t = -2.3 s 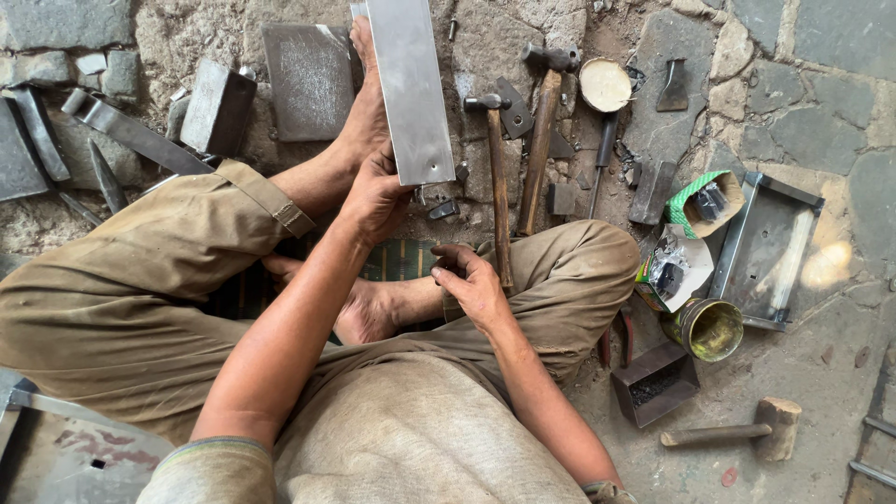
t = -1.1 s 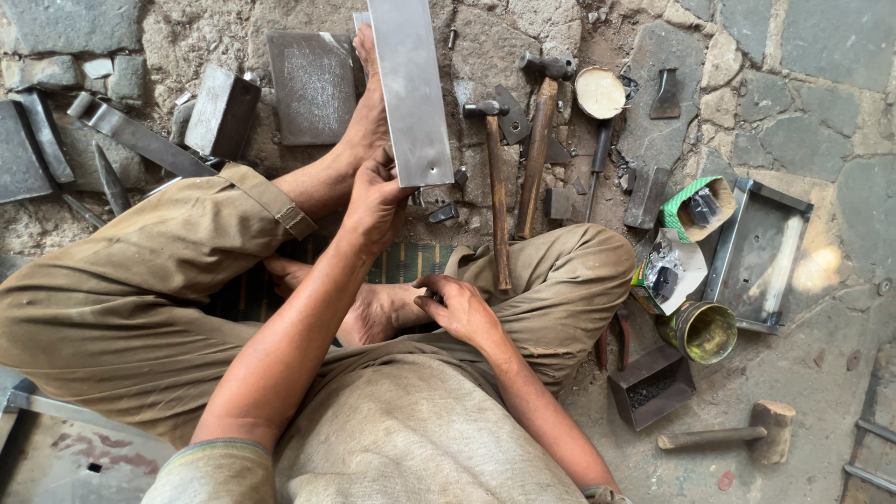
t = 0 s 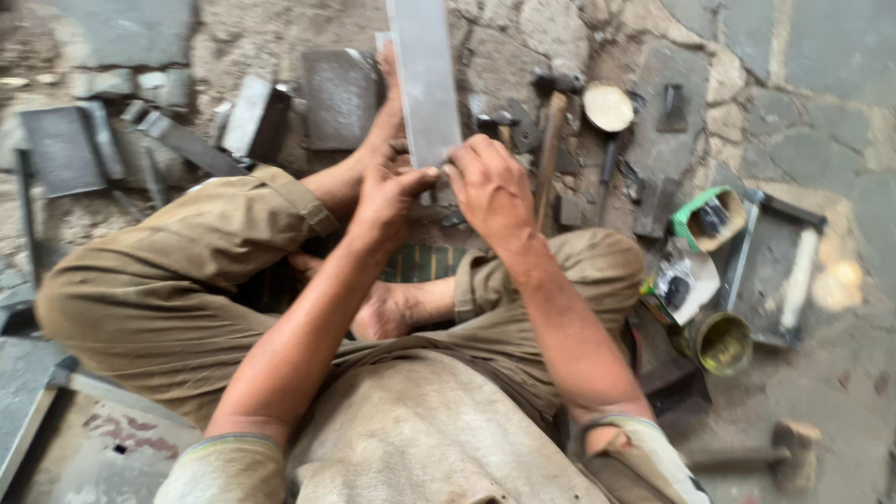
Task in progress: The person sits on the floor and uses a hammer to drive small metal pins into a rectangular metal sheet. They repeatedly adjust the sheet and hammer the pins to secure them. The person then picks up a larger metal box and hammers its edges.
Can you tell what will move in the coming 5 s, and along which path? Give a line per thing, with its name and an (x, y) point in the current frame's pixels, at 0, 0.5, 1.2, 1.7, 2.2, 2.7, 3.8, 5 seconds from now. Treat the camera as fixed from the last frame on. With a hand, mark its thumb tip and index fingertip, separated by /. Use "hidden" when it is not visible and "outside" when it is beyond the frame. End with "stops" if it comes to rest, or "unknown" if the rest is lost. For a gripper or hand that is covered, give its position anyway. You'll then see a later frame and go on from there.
sheet metal box: (424, 81) (441, 76) (425, 80) (421, 62) (429, 70) (440, 61) (447, 88) (457, 91)
small ball-peen hammer: (501, 129) (501, 129) (501, 129) (501, 129) (501, 129) (538, 175) (513, 190) (702, 347)
steel block with a hole: (255, 119) (263, 102) (249, 102) (400, 143) (432, 173) hidden hidden hidden
left hand: (435, 171)/(421, 136) (306, 119)/(247, 89) (279, 111)/(209, 83) (371, 88)/(409, 105) (458, 114)/(423, 63) (469, 109)/(413, 29) (466, 118)/(413, 47) (478, 115)/(422, 44)
right hand: (456, 170)/(460, 161) (457, 168)/(461, 158) (450, 171)/(454, 162) (449, 171)/(452, 161) (481, 164)/(488, 146) (521, 236)/(545, 197) (539, 283)/(554, 242) (676, 362)/(635, 322)

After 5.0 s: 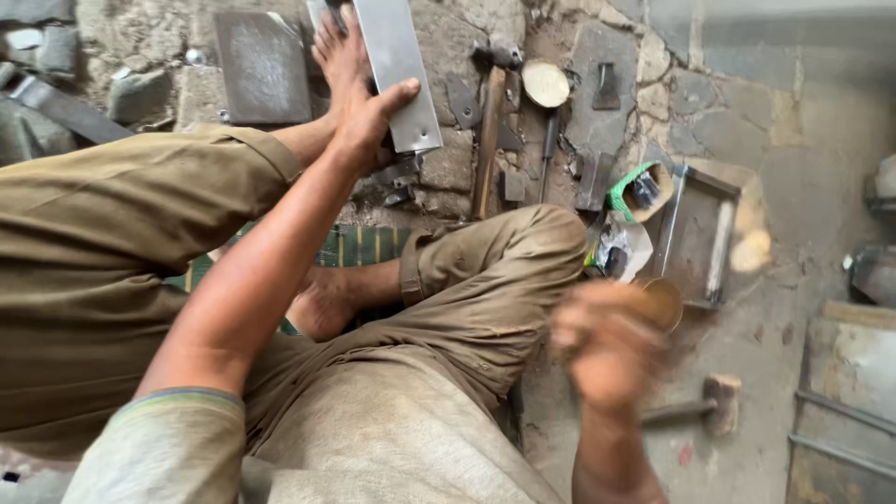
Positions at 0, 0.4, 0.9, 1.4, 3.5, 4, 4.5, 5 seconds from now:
sheet metal box: (396, 67) (398, 72) (398, 66) (383, 61) (392, 105) stops
small ball-peen hammer: (637, 305) (714, 351) (580, 284) (455, 228) (448, 216) stops
steel block with a hole: hidden hidden hidden (370, 142) hidden hidden hidden (242, 58)
left hand: (417, 88)/(352, 10) (416, 88)/(369, 37) (417, 92)/(358, 30) (355, 74)/(367, 63) unknown
right hand: (615, 321)/(576, 286) (613, 323)/(588, 290) (533, 288)/(533, 268) (453, 248)/(473, 224) (622, 368)/(628, 364) (594, 360)/(600, 359) (610, 319)/(614, 309) (411, 230)/(407, 224)

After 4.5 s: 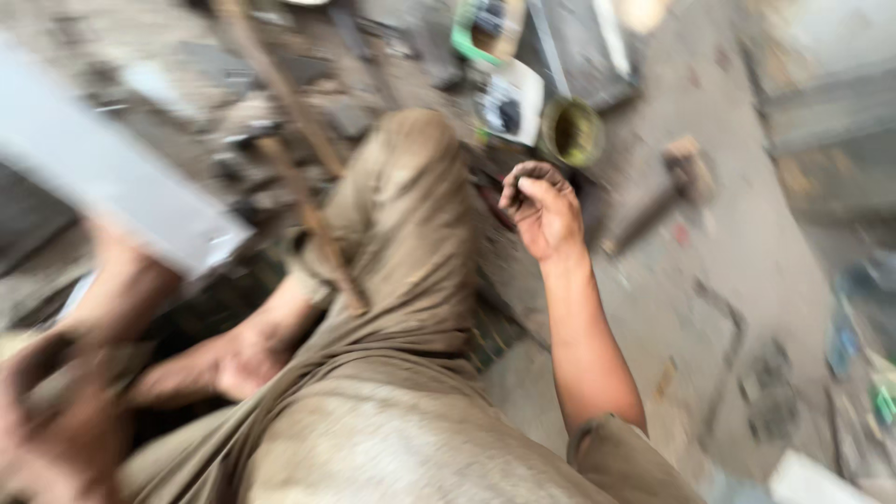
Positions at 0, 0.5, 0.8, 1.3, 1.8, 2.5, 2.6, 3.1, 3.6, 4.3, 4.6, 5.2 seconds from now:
sheet metal box: (112, 161) (112, 161) (112, 161) (173, 177) (174, 177) (160, 172) (155, 171) (134, 166) (102, 156) stops
thin metal punch: hidden (55, 306) (55, 306) (55, 306) (55, 306) (55, 306) (55, 306) (55, 306) (55, 306) (55, 306) (88, 289) (42, 300)
left hand: (87, 342)/(49, 333) (214, 307)/(194, 280) (150, 271)/(136, 264) (95, 101)/(82, 85) (102, 103)/(96, 91) (95, 97)/(92, 84) (90, 95)/(86, 79) (80, 88)/(88, 77) (47, 94)/(74, 90) outside (69, 292)/(38, 301) outside
right hand: (528, 183)/(525, 171) (250, 258)/(242, 256) (239, 249)/(225, 251) (293, 188)/(277, 185) (297, 188)/(284, 187) (306, 197)/(297, 194) (306, 198)/(297, 195) (306, 207)/(299, 206) (328, 186)/(334, 170) (314, 224)/(306, 188) (316, 205)/(310, 177) (249, 222)/(226, 192)

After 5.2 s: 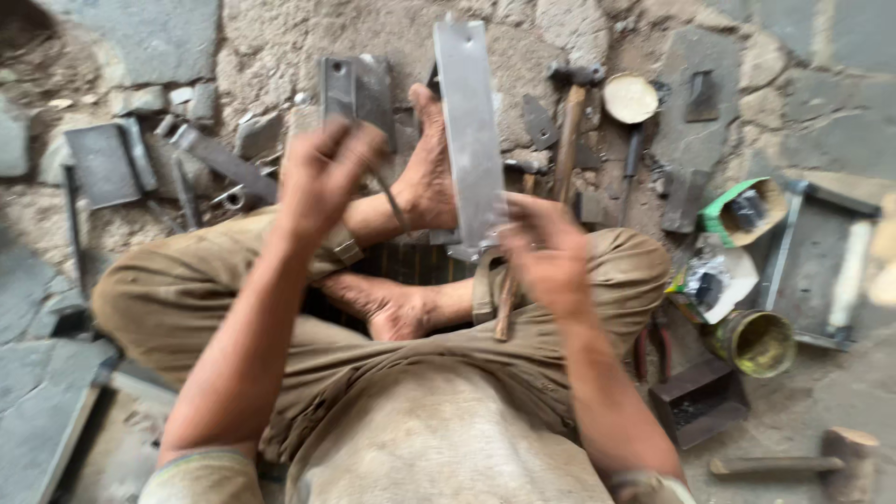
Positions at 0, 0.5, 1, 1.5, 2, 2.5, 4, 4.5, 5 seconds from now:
sheet metal box: (470, 133) (473, 155) (481, 158) (477, 155) (473, 135) (473, 135) (466, 166) (466, 164) (469, 149)
thin metal punch: (388, 196) (570, 40) (505, 25) (571, 0) hidden hidden hidden hidden hidden
left hand: (380, 139)/(384, 147) (459, 78)/(464, 78) (469, 78)/(476, 65) (463, 79)/(468, 69) (347, 173)/(402, 156) (371, 219)/(406, 182) (458, 99)/(456, 89) (458, 98)/(459, 89) (435, 83)/(448, 89)
right hand: (506, 234)/(511, 206) (556, 40)/(542, 32) (488, 31)/(481, 17) outside (508, 187)/(511, 173) (416, 239)/(417, 226) (538, 211)/(528, 205) (537, 220)/(528, 213) (506, 117)/(506, 102)

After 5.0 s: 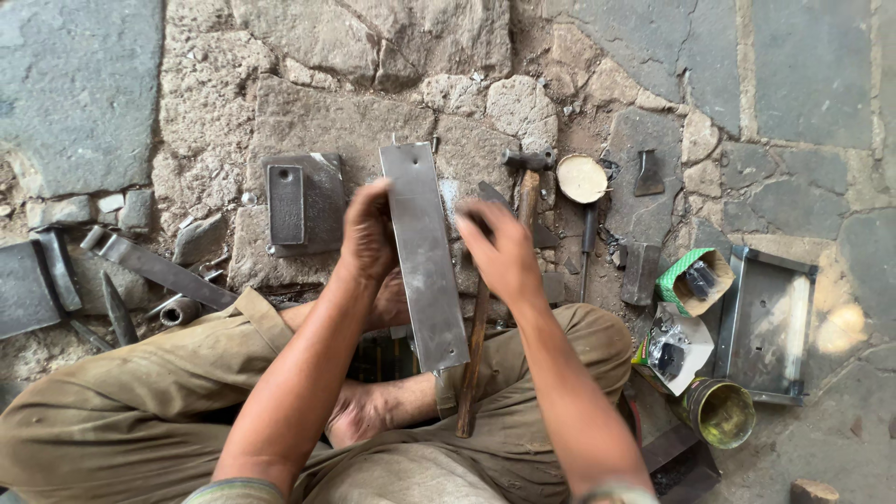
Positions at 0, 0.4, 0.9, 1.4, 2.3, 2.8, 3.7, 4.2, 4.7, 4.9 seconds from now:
sheet metal box: (424, 256) (433, 247) (427, 239) (422, 240) (432, 226) (435, 235) (441, 235) (445, 228) stops
small ball-peen hammer: (476, 336) (476, 336) (476, 336) (476, 336) (589, 238) (479, 179) (510, 223) (690, 304) (847, 457) (514, 221)
steel block with a hole: (286, 204) (286, 204) (290, 178) hidden hidden hidden hidden hidden hidden hidden
left hand: (388, 182)/(402, 186) (384, 172)/(403, 167) (323, 173)/(277, 180) (399, 165)/(414, 154) (417, 174)/(420, 150) (416, 185)/(416, 155) (423, 184)/(420, 152) stops
right hand: (461, 219)/(460, 202) (422, 153)/(430, 143) (420, 144)/(426, 132) (407, 140)/(415, 128) (563, 279)/(564, 253) (518, 243)/(512, 243) (536, 271)/(522, 289) (681, 295)/(647, 293) (706, 304)/(663, 317) (544, 263)/(525, 278)

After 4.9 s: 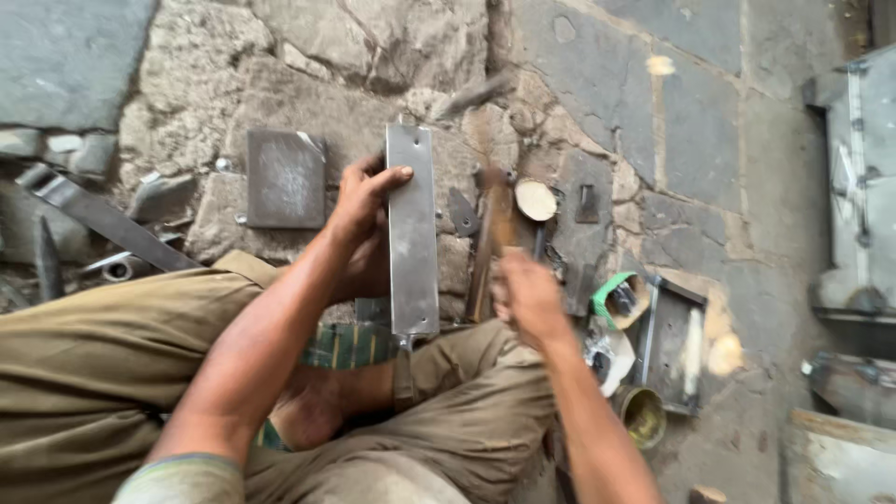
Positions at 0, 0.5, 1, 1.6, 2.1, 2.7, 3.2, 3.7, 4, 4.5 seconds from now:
sheet metal box: (413, 228) (410, 224) (381, 207) (389, 191) outside (197, 19) (129, 69) (84, 92) (59, 136) (234, 326)
small ball-peen hammer: (497, 203) (527, 236) (536, 342) (556, 364) (627, 408) (481, 331) (453, 302) (412, 292) (402, 219) (409, 260)
steel block with a hole: hidden hidden (222, 133) (212, 162) stops
left hand: (406, 172)/(404, 152) (405, 166)/(409, 159) (256, 111)/(206, 117) (448, 176)/(439, 162) (405, 200)/(444, 182) (352, 230)/(376, 202) (312, 239)/(305, 213) (269, 233)/(258, 218) (236, 271)/(231, 242) (269, 439)/(262, 445)
right hand: (510, 255)/(492, 268) (523, 291)/(507, 311) (531, 381)/(514, 396) (529, 392)/(513, 400) (580, 426)/(626, 404) (438, 359)/(481, 339) (416, 335)/(454, 310) (378, 336)/(415, 302) (397, 254)/(398, 256) (377, 324)/(354, 301)

